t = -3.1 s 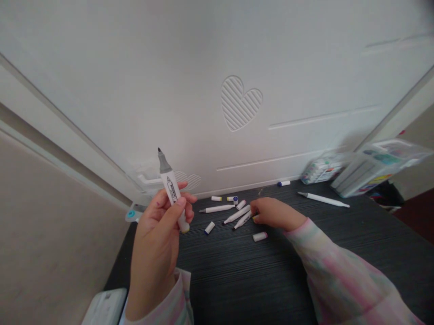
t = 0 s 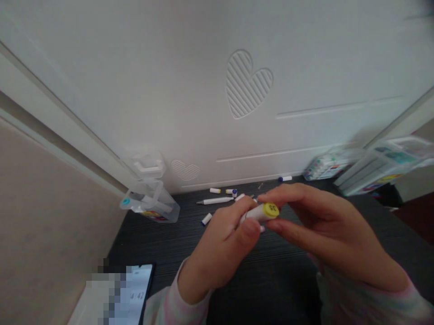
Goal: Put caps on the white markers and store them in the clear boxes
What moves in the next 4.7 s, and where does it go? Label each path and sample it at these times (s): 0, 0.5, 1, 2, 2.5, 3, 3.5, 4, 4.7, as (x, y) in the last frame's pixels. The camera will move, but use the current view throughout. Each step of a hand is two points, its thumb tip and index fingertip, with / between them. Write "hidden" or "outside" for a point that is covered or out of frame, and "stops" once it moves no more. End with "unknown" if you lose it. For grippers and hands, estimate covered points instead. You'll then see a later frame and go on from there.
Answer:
white marker with yellow end: (244, 219) (245, 230) (243, 231) (214, 225) (213, 228) (214, 228) (213, 203) (217, 203) (237, 212)
white cap with yellow top: (263, 213) (254, 211) (251, 211) (185, 199) (169, 208) (173, 207) (167, 191) (167, 188) (197, 196)
left hand: (258, 219)/(272, 227) (231, 199)/(255, 237) (233, 199)/(259, 235) (176, 182)/(205, 220) (154, 194)/(189, 223) (158, 192)/(193, 219) (154, 185)/(182, 190) (145, 186)/(162, 186) (171, 185)/(192, 187)
right hand: (267, 225)/(257, 208) (268, 224)/(246, 196) (265, 223)/(242, 196) (249, 222)/(231, 195) (231, 250)/(239, 252) (234, 248)/(239, 252) (250, 223)/(237, 218) (260, 220)/(248, 225) (261, 230)/(249, 227)

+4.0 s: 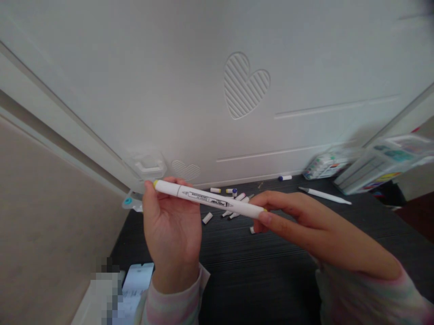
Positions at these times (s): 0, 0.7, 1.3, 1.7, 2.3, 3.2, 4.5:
white marker with yellow end: (216, 201) (235, 210) (254, 210) (253, 218) (272, 201) (310, 186) (302, 228)
white cap with yellow top: (167, 188) (196, 195) (225, 198) (225, 201) (252, 180) (316, 137) (383, 195)
small clear plastic marker box: (137, 199) (137, 199) (137, 199) (137, 199) (137, 199) (154, 205) (252, 291)
left hand: (146, 185)/(163, 186) (171, 184)/(191, 186) (205, 188)/(223, 187) (204, 188)/(219, 191) (152, 194)/(99, 176) (160, 198)/(130, 181) outside/(245, 213)
right hand: (258, 218)/(246, 223) (259, 228)/(248, 225) (258, 225)/(241, 210) (261, 238)/(239, 218) (272, 214)/(257, 202) (307, 170)/(297, 158) (340, 219)/(350, 187)

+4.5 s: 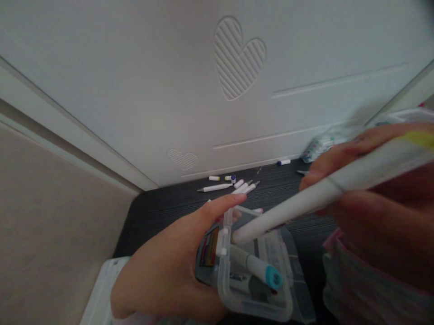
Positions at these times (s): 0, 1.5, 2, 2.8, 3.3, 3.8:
white marker with yellow end: (298, 204) (232, 239) (228, 236) stops
white cap with yellow top: (387, 162) (251, 243) (248, 242) (246, 240) (247, 239) (244, 236)
small clear plastic marker box: (250, 266) (235, 265) (234, 264) (234, 262) stops
left hand: (236, 305)/(241, 195) (234, 311)/(239, 216) unknown
right hand: (339, 192)/(350, 157) (279, 279)/(258, 273) (284, 262)/(255, 251) (275, 266)/(257, 269) (277, 272)/(254, 269) (277, 249)/(252, 256)

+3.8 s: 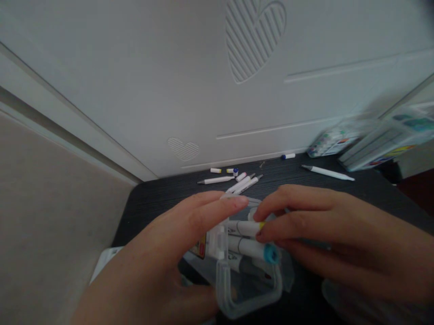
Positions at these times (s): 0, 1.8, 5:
white marker with yellow end: (234, 227) (229, 220) hidden
small clear plastic marker box: (239, 255) (234, 241) hidden
left hand: (229, 304)/(244, 208) (225, 272)/(237, 193) unknown
right hand: (287, 244)/(260, 251) (284, 233)/(250, 219) (282, 214)/(262, 203)

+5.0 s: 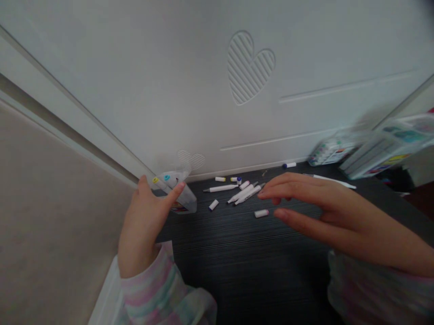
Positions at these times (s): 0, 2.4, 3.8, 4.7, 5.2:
uncapped white dual-tip marker: (334, 181) (334, 181) (325, 178) stops
right hand: (278, 216)/(261, 206) (307, 189)/(355, 205) (322, 179)/(325, 181) (324, 178)/(330, 183) (326, 179)/(326, 175)

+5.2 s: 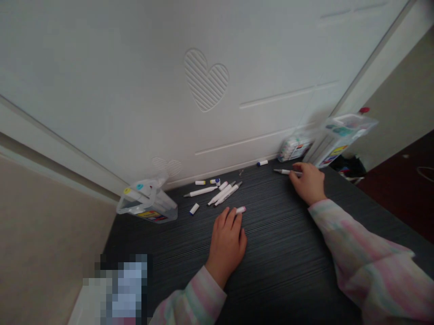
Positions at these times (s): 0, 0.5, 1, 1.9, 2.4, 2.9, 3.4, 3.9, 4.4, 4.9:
uncapped white dual-tip marker: (292, 172) (291, 174) (290, 174) (287, 161) (268, 172) (276, 151) (278, 153) (265, 154) (273, 205) (280, 229)
white cap with pink top: (240, 210) (240, 210) (240, 210) (239, 210) (237, 211) (235, 212) (234, 215) (233, 216) (228, 230) (232, 233)
right hand: (292, 173)/(291, 169) (290, 177)/(286, 173) (289, 177)/(286, 174) (285, 166)/(282, 160) (273, 159)/(269, 154) (284, 136)/(276, 124) (285, 139)/(275, 123) (283, 141)/(281, 126) (267, 195)/(265, 194) (257, 220)/(269, 228)

